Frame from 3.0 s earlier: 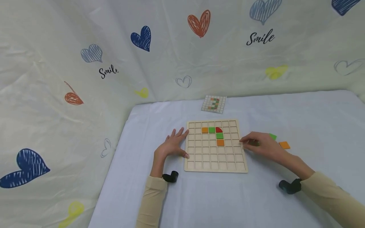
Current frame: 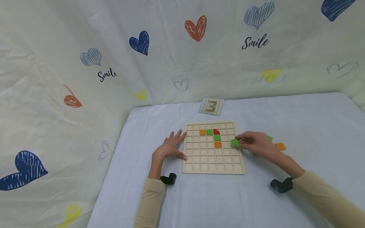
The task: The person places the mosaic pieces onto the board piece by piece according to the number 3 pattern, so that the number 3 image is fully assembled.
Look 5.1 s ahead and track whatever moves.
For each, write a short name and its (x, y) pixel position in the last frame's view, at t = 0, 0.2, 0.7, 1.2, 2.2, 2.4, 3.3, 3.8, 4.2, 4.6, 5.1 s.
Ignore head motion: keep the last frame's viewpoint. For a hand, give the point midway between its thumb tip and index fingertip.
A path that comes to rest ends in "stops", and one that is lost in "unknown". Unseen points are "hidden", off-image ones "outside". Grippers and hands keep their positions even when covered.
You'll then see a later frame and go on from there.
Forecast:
green square tile: (234, 143) (230, 144) (222, 143) (216, 143) (210, 144) stops
right hand: (242, 144) (237, 144) (228, 144) (222, 144) (217, 145) (217, 145) (244, 145) (261, 149) (263, 151) stops

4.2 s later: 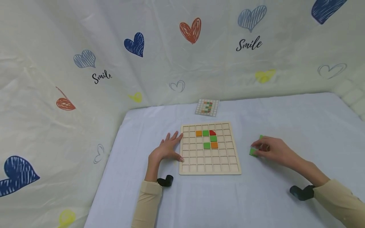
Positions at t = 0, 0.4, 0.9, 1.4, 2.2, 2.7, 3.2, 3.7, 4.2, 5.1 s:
green square tile: (253, 152) (253, 152) (252, 151) (251, 151) (245, 147) (236, 147) (228, 148) (218, 150) (215, 152) (215, 152)
right hand: (259, 151) (257, 153) (257, 152) (256, 150) (254, 149) (244, 149) (235, 150) (225, 152) (221, 153) (228, 142)

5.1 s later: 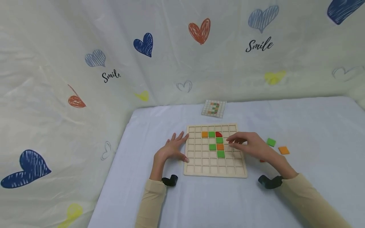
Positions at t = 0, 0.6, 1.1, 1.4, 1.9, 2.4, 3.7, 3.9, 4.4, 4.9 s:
red quarter-circle tile: (262, 160) (262, 160) (262, 160) (263, 158) (263, 158) (251, 152) (225, 159) (223, 160) stops
right hand: (234, 145) (251, 141) (268, 152) (269, 159) (268, 160) (257, 152) (229, 161) (227, 162) stops

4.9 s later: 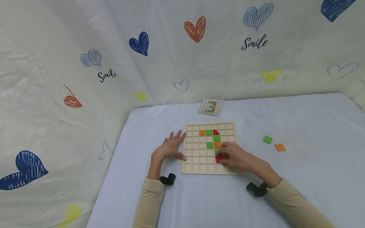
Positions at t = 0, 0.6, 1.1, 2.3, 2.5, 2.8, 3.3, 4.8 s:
green square tile: (267, 139) (267, 139) (267, 139) (268, 138) (268, 139) (266, 141) (256, 145) (221, 155)
right hand: (223, 161) (225, 160) (239, 153) (273, 139) (273, 140) (272, 140) (264, 143) (229, 156)

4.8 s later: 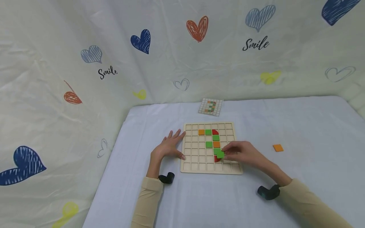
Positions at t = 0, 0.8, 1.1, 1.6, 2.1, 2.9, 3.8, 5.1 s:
green square tile: (220, 155) (210, 158) stops
orange square tile: (278, 148) (278, 148) (278, 148) (278, 148) (278, 148) hidden (278, 147) (259, 148)
right hand: (228, 156) (217, 160) (217, 161) (222, 158) (237, 154) (265, 150) (281, 148) (265, 149)

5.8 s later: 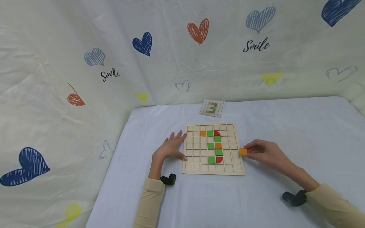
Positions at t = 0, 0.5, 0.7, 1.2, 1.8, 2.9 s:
orange square tile: (243, 151) (232, 152) (227, 151) (215, 153) (206, 159) (204, 159)
right hand: (250, 153) (239, 153) (234, 152) (221, 155) (212, 160) (210, 161)

